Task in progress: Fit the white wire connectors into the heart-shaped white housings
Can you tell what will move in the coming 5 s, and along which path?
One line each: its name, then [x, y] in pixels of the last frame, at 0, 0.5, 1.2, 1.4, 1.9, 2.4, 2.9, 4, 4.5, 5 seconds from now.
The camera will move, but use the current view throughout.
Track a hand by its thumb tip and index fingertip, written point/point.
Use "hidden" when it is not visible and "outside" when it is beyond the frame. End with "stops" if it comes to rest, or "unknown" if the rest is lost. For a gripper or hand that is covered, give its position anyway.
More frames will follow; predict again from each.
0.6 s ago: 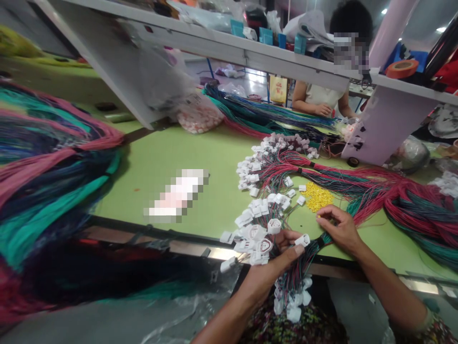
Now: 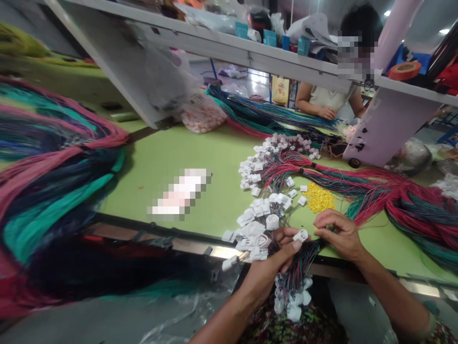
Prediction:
bundle of colored wires with white connectors: [276, 250] [276, 250] [277, 258] [276, 259] [276, 260] [278, 263] [276, 259] stops
left hand: [302, 239]/[301, 237] [300, 239]/[299, 236] [304, 250]/[304, 241] [305, 250]/[304, 242] [306, 251]/[305, 243] [308, 253]/[308, 244] [306, 253]/[304, 234] [312, 268]/[313, 256] [312, 255]/[312, 245] [307, 252]/[307, 245]
right hand: [315, 232]/[317, 230] [313, 243]/[306, 240] [316, 248]/[308, 247] [313, 247]/[309, 249] [312, 249]/[310, 249] [311, 247]/[311, 244] [320, 259]/[316, 255] [317, 268]/[305, 265] [325, 216]/[313, 210] [317, 218]/[313, 221]

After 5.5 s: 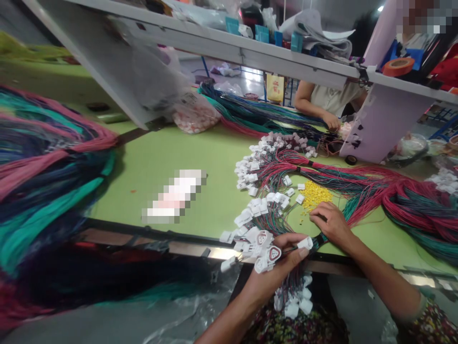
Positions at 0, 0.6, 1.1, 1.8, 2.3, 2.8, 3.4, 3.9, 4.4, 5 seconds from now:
bundle of colored wires with white connectors: [278, 256] [274, 260] [275, 263] [276, 260] [279, 251] [280, 251] [283, 269] [274, 253] stops
left hand: [305, 250]/[305, 241] [302, 249]/[300, 236] [303, 251]/[303, 237] [309, 251]/[307, 238] [294, 223]/[298, 224] [305, 237]/[297, 222] [301, 252]/[306, 244] [290, 233]/[287, 227] [290, 231]/[289, 227] [294, 233]/[292, 230]
right hand: [311, 216]/[310, 220] [315, 245]/[305, 243] [310, 245]/[309, 242] [309, 246]/[310, 238] [307, 300]/[304, 296] [290, 252]/[287, 244] [303, 244]/[310, 251] [307, 220]/[302, 224] [304, 220]/[302, 223] [303, 233]/[298, 232]

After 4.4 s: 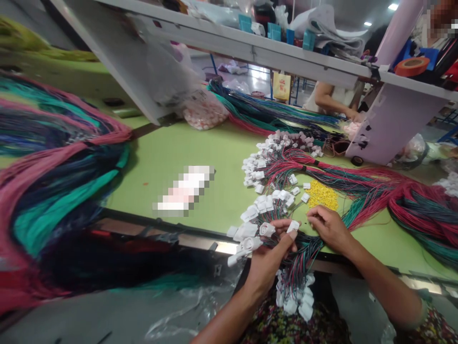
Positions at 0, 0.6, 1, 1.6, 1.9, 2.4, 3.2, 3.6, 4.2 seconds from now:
bundle of colored wires with white connectors: [279, 249] [279, 250] [279, 253] [279, 256] [279, 256] [280, 258] [280, 264] [280, 261] [278, 259]
small yellow plastic insert: hidden [305, 229] [311, 228] [308, 236] stops
left hand: [295, 229]/[294, 225] [300, 231]/[297, 228] [302, 238]/[299, 231] [304, 243]/[302, 234] [305, 244]/[304, 235] stops
right hand: [309, 218]/[307, 221] [308, 232]/[303, 230] [314, 230]/[309, 230] [313, 240]/[306, 237] [311, 239]/[307, 237] [311, 238]/[312, 236] [310, 237]/[312, 235] [310, 237]/[311, 235] [310, 236]/[308, 237]

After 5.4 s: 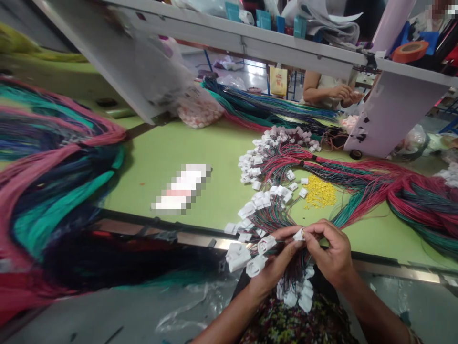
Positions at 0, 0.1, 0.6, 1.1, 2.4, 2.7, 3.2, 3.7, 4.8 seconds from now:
bundle of colored wires with white connectors: [276, 255] [276, 255] [277, 256] [277, 258] [288, 251] [292, 256] [293, 267] [280, 257] [276, 252]
left hand: [301, 240]/[302, 232] [301, 239]/[301, 233] [301, 242]/[302, 233] [302, 243]/[305, 234] [314, 225]/[318, 224] [318, 237]/[323, 240] [314, 250]/[319, 243] [310, 243]/[310, 238] [306, 235]/[305, 228]
right hand: [307, 234]/[304, 237] [306, 235]/[304, 237] [309, 235]/[306, 238] [304, 235]/[309, 231] [291, 314]/[282, 317] [319, 260]/[315, 246] [318, 248]/[321, 244] [316, 210]/[311, 211] [316, 232]/[308, 231]

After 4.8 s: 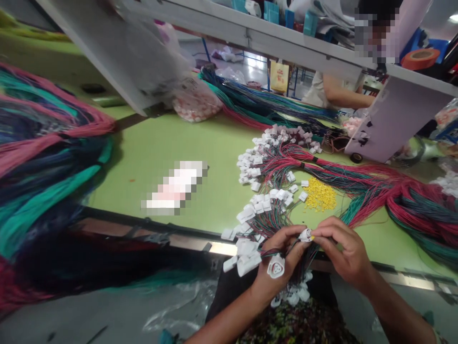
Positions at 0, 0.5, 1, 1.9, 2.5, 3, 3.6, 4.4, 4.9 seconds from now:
bundle of colored wires with white connectors: [276, 258] [277, 261] [277, 262] [278, 263] [278, 254] [290, 257] [277, 259] [275, 253] [279, 257]
left hand: [306, 241]/[305, 233] [305, 241]/[308, 235] [306, 243]/[308, 236] [308, 243]/[312, 237] [308, 238]/[308, 225] [314, 240]/[318, 225] [315, 258]/[316, 247] [308, 242]/[308, 226] [312, 247]/[312, 230]
right hand: [318, 239]/[309, 238] [316, 241]/[309, 239] [315, 238]/[312, 239] [314, 239]/[314, 236] [321, 281]/[316, 277] [308, 279]/[310, 254] [318, 227]/[313, 226] [310, 225]/[307, 225] [316, 233]/[311, 232]

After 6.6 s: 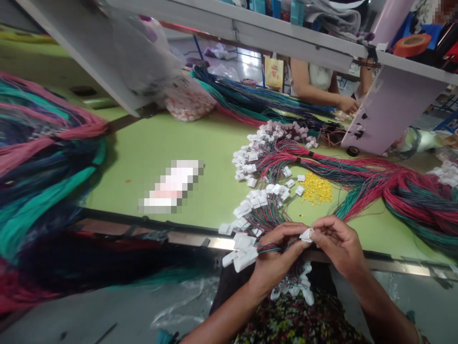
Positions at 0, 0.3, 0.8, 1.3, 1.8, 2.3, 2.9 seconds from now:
bundle of colored wires with white connectors: [274, 252] [274, 252] [277, 242] [287, 244] [279, 257] [272, 249] [274, 246]
left hand: [306, 241]/[308, 234] [309, 241]/[312, 234] [294, 212]/[305, 220] [309, 229]/[316, 229] [309, 237]/[311, 232] [287, 228]/[289, 226] [294, 227]/[295, 223]
right hand: [312, 235]/[311, 231] [311, 239]/[310, 232] [311, 302]/[316, 298] [299, 247]/[296, 232] [306, 232]/[315, 234] [305, 217]/[305, 218] [305, 219]/[301, 222]

